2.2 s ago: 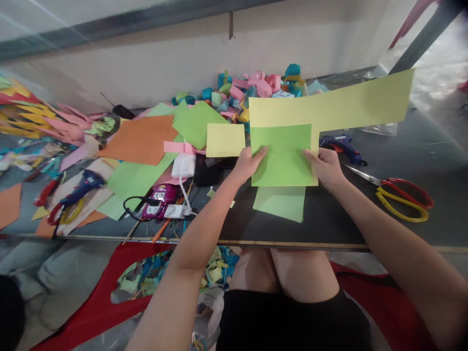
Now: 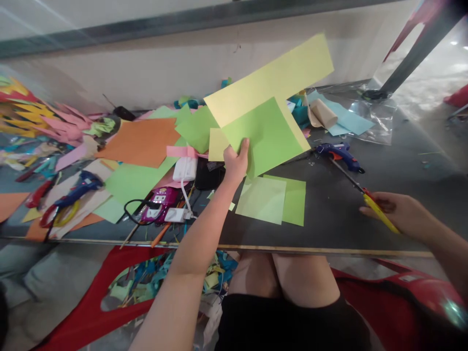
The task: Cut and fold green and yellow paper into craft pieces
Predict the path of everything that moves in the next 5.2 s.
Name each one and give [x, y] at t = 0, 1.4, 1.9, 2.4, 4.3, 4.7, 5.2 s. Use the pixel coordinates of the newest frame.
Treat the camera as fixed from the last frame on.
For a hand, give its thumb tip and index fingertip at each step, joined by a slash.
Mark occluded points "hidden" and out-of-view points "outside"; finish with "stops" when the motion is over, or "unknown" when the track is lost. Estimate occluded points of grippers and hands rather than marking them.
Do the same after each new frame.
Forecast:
bright green paper sheet: [265, 137] [253, 132] stops
long yellow paper sheet: [267, 83] [254, 71] [253, 71] [252, 72] [254, 70] [254, 68] [253, 66]
left hand: [248, 137]/[245, 138] [238, 134]/[234, 139] [239, 134]/[236, 140] [238, 135]/[235, 141] [240, 136]/[238, 142] [239, 135]/[237, 143] [239, 135]/[235, 145]

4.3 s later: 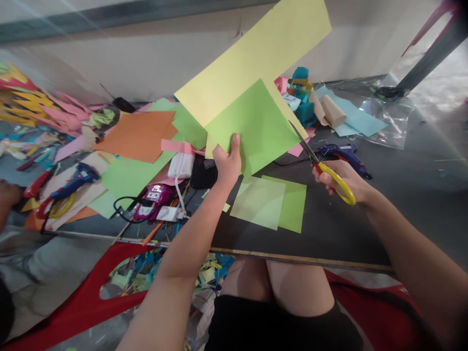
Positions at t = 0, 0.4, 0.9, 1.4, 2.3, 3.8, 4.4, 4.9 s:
bright green paper sheet: [254, 128] [254, 126] [253, 125] [254, 125] [263, 131] stops
long yellow paper sheet: [255, 59] [255, 56] [254, 53] [254, 53] [271, 60] [271, 57] stops
left hand: [238, 133]/[236, 139] [237, 132]/[235, 140] [236, 131]/[233, 142] [237, 131]/[234, 139] [247, 136]/[245, 138] stops
right hand: [314, 174]/[319, 181] [308, 175]/[323, 181] [306, 171]/[320, 181] [305, 172]/[318, 178] [316, 172]/[309, 177] [312, 172]/[322, 182] [306, 172]/[326, 182] [301, 171]/[324, 183]

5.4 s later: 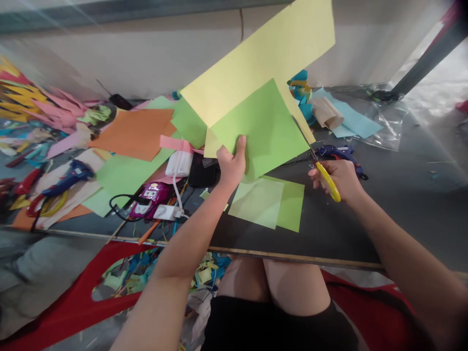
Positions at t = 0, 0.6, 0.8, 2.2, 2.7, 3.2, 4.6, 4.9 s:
bright green paper sheet: [263, 129] [275, 140] [279, 144] [279, 143] [278, 143] [277, 142] hidden [283, 150]
long yellow paper sheet: [263, 59] [281, 76] [306, 73] [301, 74] [302, 73] [298, 74] hidden [314, 86]
left hand: [243, 135]/[244, 138] [258, 143]/[254, 147] [262, 146]/[258, 150] [262, 145]/[258, 148] [261, 146]/[258, 148] [260, 145]/[256, 154] unknown
right hand: [303, 167]/[313, 180] [311, 174]/[307, 173] [317, 175]/[312, 174] [310, 169]/[322, 183] [306, 168]/[321, 183] [302, 165]/[314, 181] [314, 164]/[326, 181] [316, 164]/[326, 182]

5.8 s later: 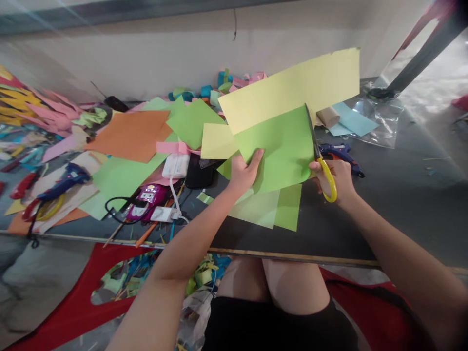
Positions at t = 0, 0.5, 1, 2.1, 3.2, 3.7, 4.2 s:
bright green paper sheet: [276, 150] [274, 150] [261, 146] [257, 149] [255, 180] [234, 169] [228, 153]
long yellow paper sheet: [314, 88] [317, 90] [280, 102] [284, 105] [306, 141] [288, 143] [257, 111]
red and yellow handled scissors: [320, 160] [321, 163] [347, 167] [331, 162] [359, 112] [362, 172] [364, 198]
right hand: [305, 158]/[320, 182] [317, 165]/[318, 178] [336, 153]/[339, 172] [325, 165]/[326, 178] [312, 147]/[347, 134] unknown

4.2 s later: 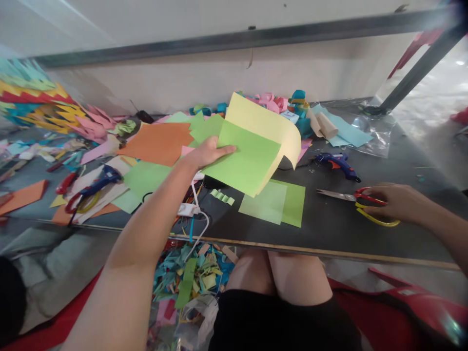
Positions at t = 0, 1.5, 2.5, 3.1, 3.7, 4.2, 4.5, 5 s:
bright green paper sheet: [243, 158] [335, 85] [313, 109] [315, 95] [320, 121] [316, 130] [310, 132] [300, 132]
long yellow paper sheet: [268, 125] [400, 144] [344, 169] [288, 164] [284, 171] [276, 170] [269, 170] [262, 177]
small metal scissors: hidden hidden [166, 134] [143, 139] stops
left hand: [239, 150]/[230, 148] [224, 167]/[218, 168] [178, 125]/[173, 136] [282, 136]/[274, 134] [282, 145]/[276, 137] [279, 141]/[276, 129] [284, 146]/[278, 137] [278, 152]/[274, 138]
right hand: [363, 207]/[367, 201] [353, 86]/[358, 90] [333, 113]/[336, 120] [318, 123]/[322, 122] [317, 146]/[317, 139] [309, 157]/[309, 143] [306, 156]/[306, 140] [306, 165]/[305, 165]

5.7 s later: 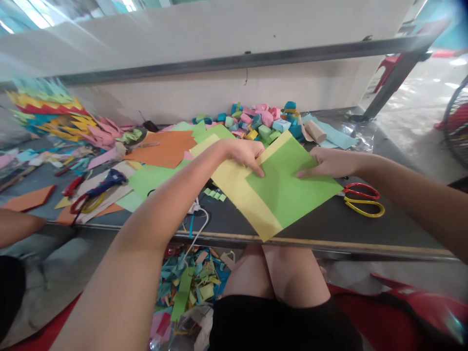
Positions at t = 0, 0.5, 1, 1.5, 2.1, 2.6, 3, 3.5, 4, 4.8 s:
bright green paper sheet: [292, 180] [308, 150] [285, 157] [291, 148] [274, 140] [270, 144] [274, 165] [276, 170] stops
long yellow paper sheet: [235, 185] [261, 125] [251, 134] [270, 120] [299, 96] [302, 97] [300, 136] [318, 146] [319, 146] [293, 143]
left hand: [265, 174]/[268, 164] [255, 130]/[249, 127] [243, 140]/[248, 146] [275, 160]/[260, 174] [267, 144]/[253, 149] [262, 147]/[249, 154] [268, 161]/[263, 161] [268, 170]/[264, 168] [269, 167]/[267, 164] [268, 159]/[266, 160]
right hand: [296, 181]/[297, 176] [309, 151]/[309, 149] [292, 158]/[289, 156] [295, 158]/[293, 162] [297, 158]/[291, 161] [294, 161]/[294, 167] unknown

